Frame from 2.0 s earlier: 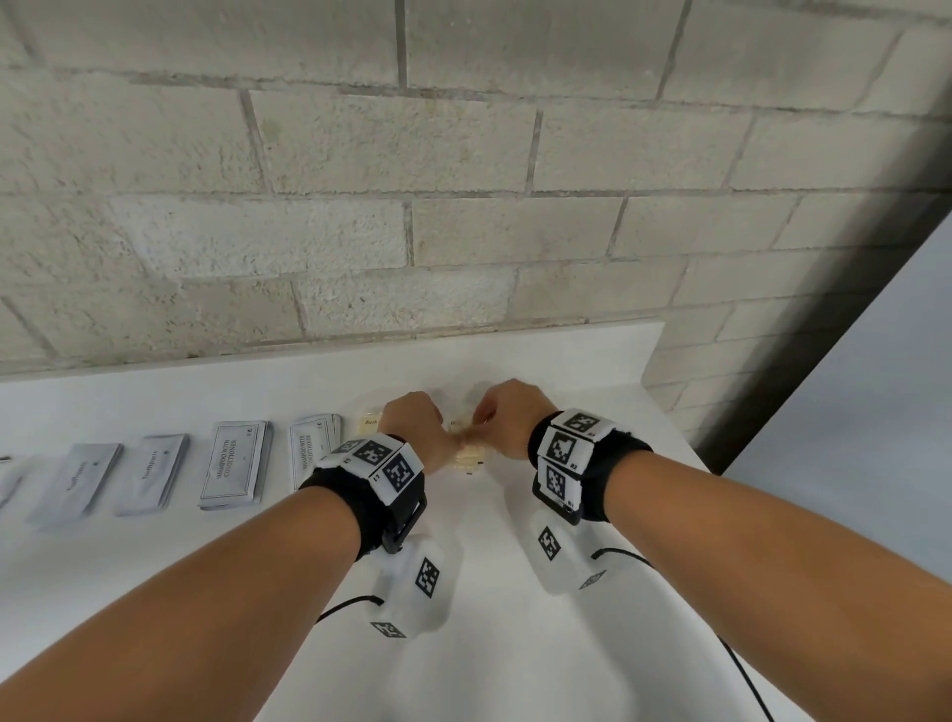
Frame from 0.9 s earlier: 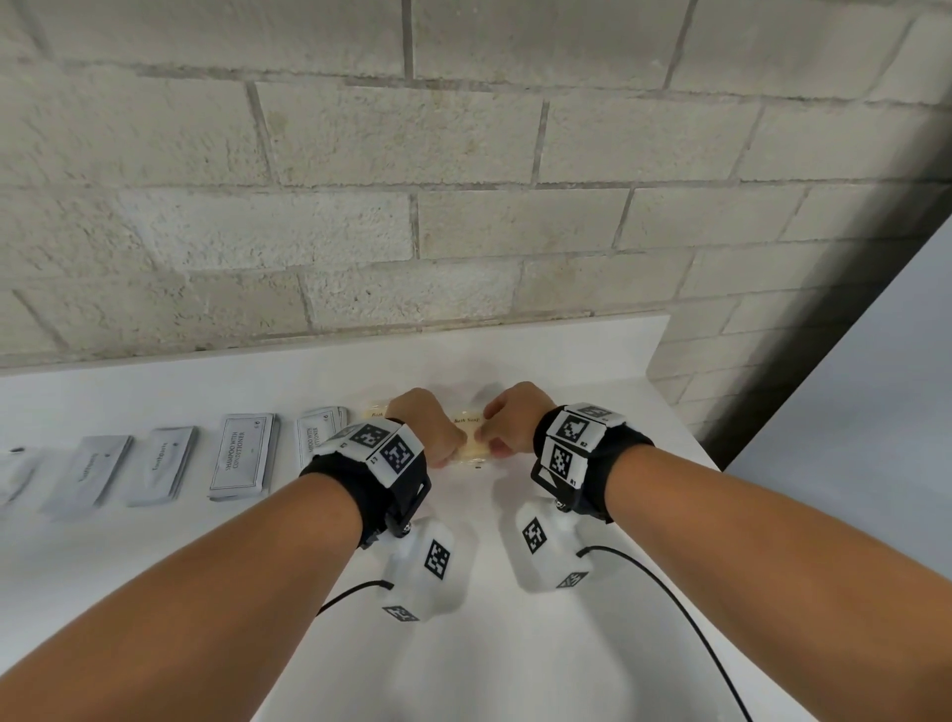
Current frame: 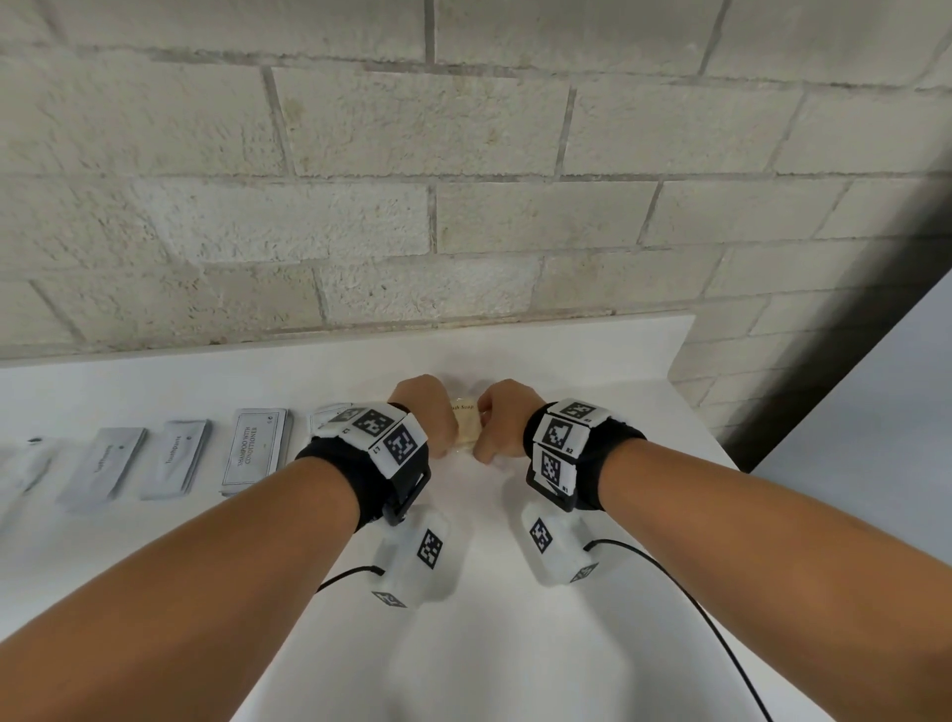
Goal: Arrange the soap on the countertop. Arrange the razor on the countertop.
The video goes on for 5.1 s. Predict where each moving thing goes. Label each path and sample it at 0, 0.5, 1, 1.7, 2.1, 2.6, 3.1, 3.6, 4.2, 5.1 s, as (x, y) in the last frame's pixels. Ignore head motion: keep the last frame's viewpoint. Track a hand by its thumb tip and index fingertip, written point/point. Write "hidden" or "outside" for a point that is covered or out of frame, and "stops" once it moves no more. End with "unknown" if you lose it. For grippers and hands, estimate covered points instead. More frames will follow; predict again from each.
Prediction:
left hand: (443, 430)/(439, 439) (433, 421)/(433, 424) (436, 418)/(434, 421) outside outside outside outside outside outside outside
right hand: (475, 460)/(482, 439) (467, 461)/(478, 433) (469, 459)/(481, 436) outside outside outside outside outside outside outside

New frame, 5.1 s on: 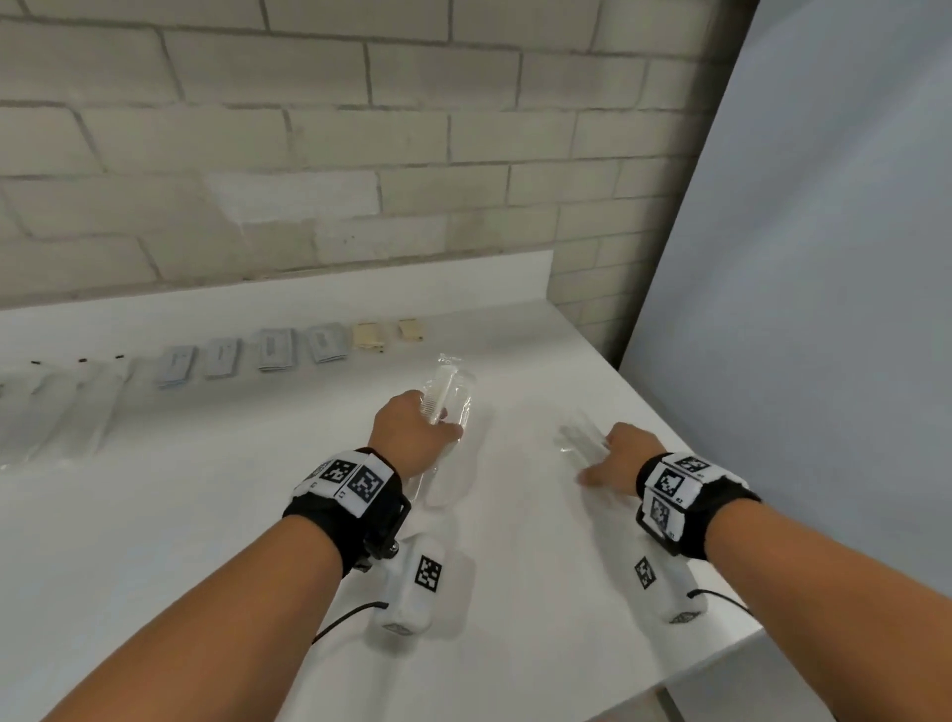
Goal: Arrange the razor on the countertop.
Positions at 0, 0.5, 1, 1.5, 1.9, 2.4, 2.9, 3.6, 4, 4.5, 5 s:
long clear razor packet: (443, 405) (498, 350) (492, 305) (494, 318) (492, 318) (490, 317) (491, 315) (482, 314) (485, 317) (488, 328) (483, 325)
long clear razor packet: (588, 451) (568, 351) (525, 293) (558, 319) (551, 321) (550, 322) (553, 324) (538, 321) (536, 319) (536, 305) (531, 306)
left hand: (459, 427)/(445, 419) (508, 356)/(491, 356) (503, 316)/(487, 322) (511, 328)/(486, 336) (505, 319)/(482, 330) (501, 334)/(482, 336) (504, 329)/(480, 329) (506, 319)/(471, 332) (479, 313)/(481, 322) (488, 321)/(468, 320) (480, 320)/(471, 323)
right hand: (578, 476)/(611, 447) (564, 379)/(577, 366) (507, 307)/(525, 309) (562, 319)/(566, 322) (543, 312)/(551, 311) (545, 306)/(556, 305) (559, 328)/(552, 319) (543, 317)/(547, 326) (539, 315)/(540, 314) (528, 335)/(541, 332) (531, 324)/(537, 330)

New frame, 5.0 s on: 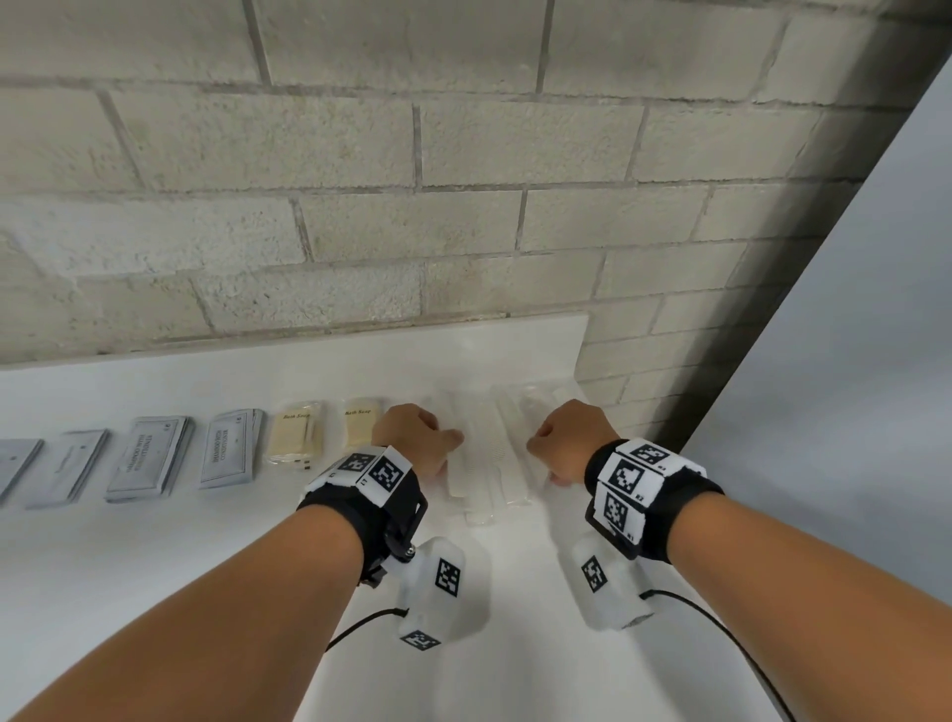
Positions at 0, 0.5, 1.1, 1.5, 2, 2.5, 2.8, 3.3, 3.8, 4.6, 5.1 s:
long clear razor packet: (454, 454) (443, 461) (429, 460) (430, 447) (431, 430) stops
long clear razor packet: (506, 450) (476, 461) (495, 454) (507, 449) stops
long clear razor packet: (538, 417) (545, 420) (553, 423) (564, 420) (577, 416) (579, 420) (574, 420) (575, 407) (575, 407) (582, 418) (576, 416)
left hand: (458, 429)/(442, 434) (455, 456)/(421, 439) (422, 441)/(425, 430) (475, 417)/(480, 406) (570, 467)/(559, 430) (576, 474)/(553, 432) (562, 455)/(547, 416) (506, 462)/(501, 429) (538, 473)/(529, 438) (585, 462)/(578, 437) (572, 449)/(566, 408)
right hand: (536, 442)/(544, 456) (488, 468)/(483, 450) (466, 472)/(453, 448) (549, 420)/(527, 409) (592, 447)/(585, 439) (590, 449)/(579, 435) (586, 442)/(579, 422) (572, 479)/(561, 468) (553, 459)/(553, 462) (602, 448)/(593, 440) (601, 443)/(587, 418)

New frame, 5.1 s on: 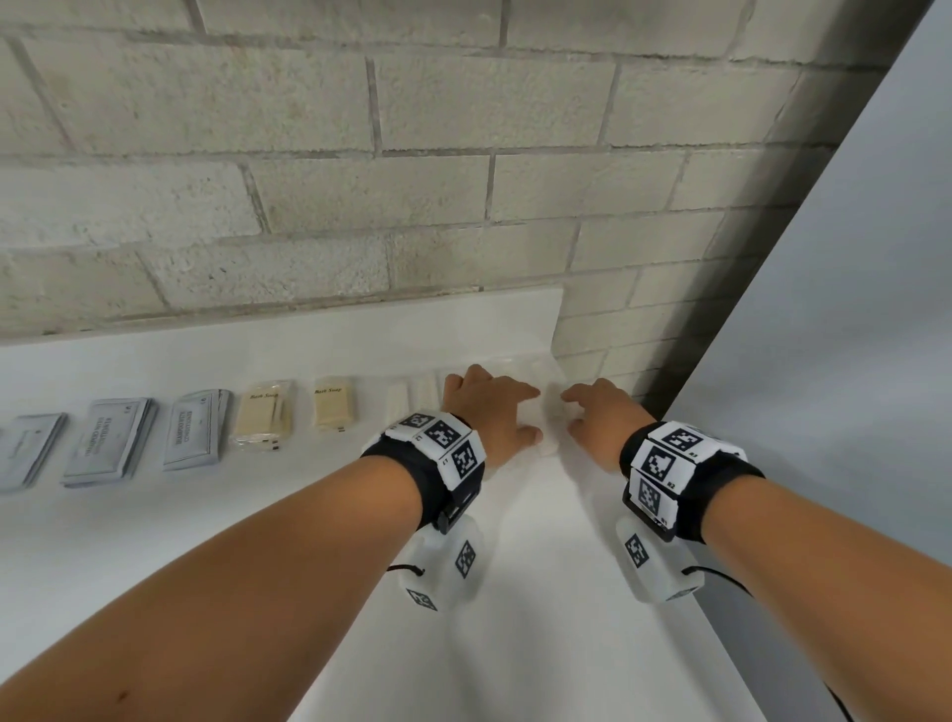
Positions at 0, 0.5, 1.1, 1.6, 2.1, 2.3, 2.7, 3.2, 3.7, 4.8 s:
left hand: (544, 424)/(539, 383) (402, 443)/(405, 423) (400, 438)/(396, 418) (398, 429)/(396, 408) (442, 440)/(439, 412) (446, 441)/(440, 414) (445, 435)/(437, 409) (478, 444)/(470, 412) (476, 441)/(468, 412) (469, 433)/(463, 403)
right hand: (574, 417)/(562, 392) (428, 450)/(421, 416) (418, 454)/(410, 421) (419, 444)/(414, 407) (464, 448)/(452, 418) (458, 446)/(444, 416) (457, 435)/(444, 403) (500, 431)/(479, 408) (496, 429)/(477, 404) (493, 428)/(478, 402)

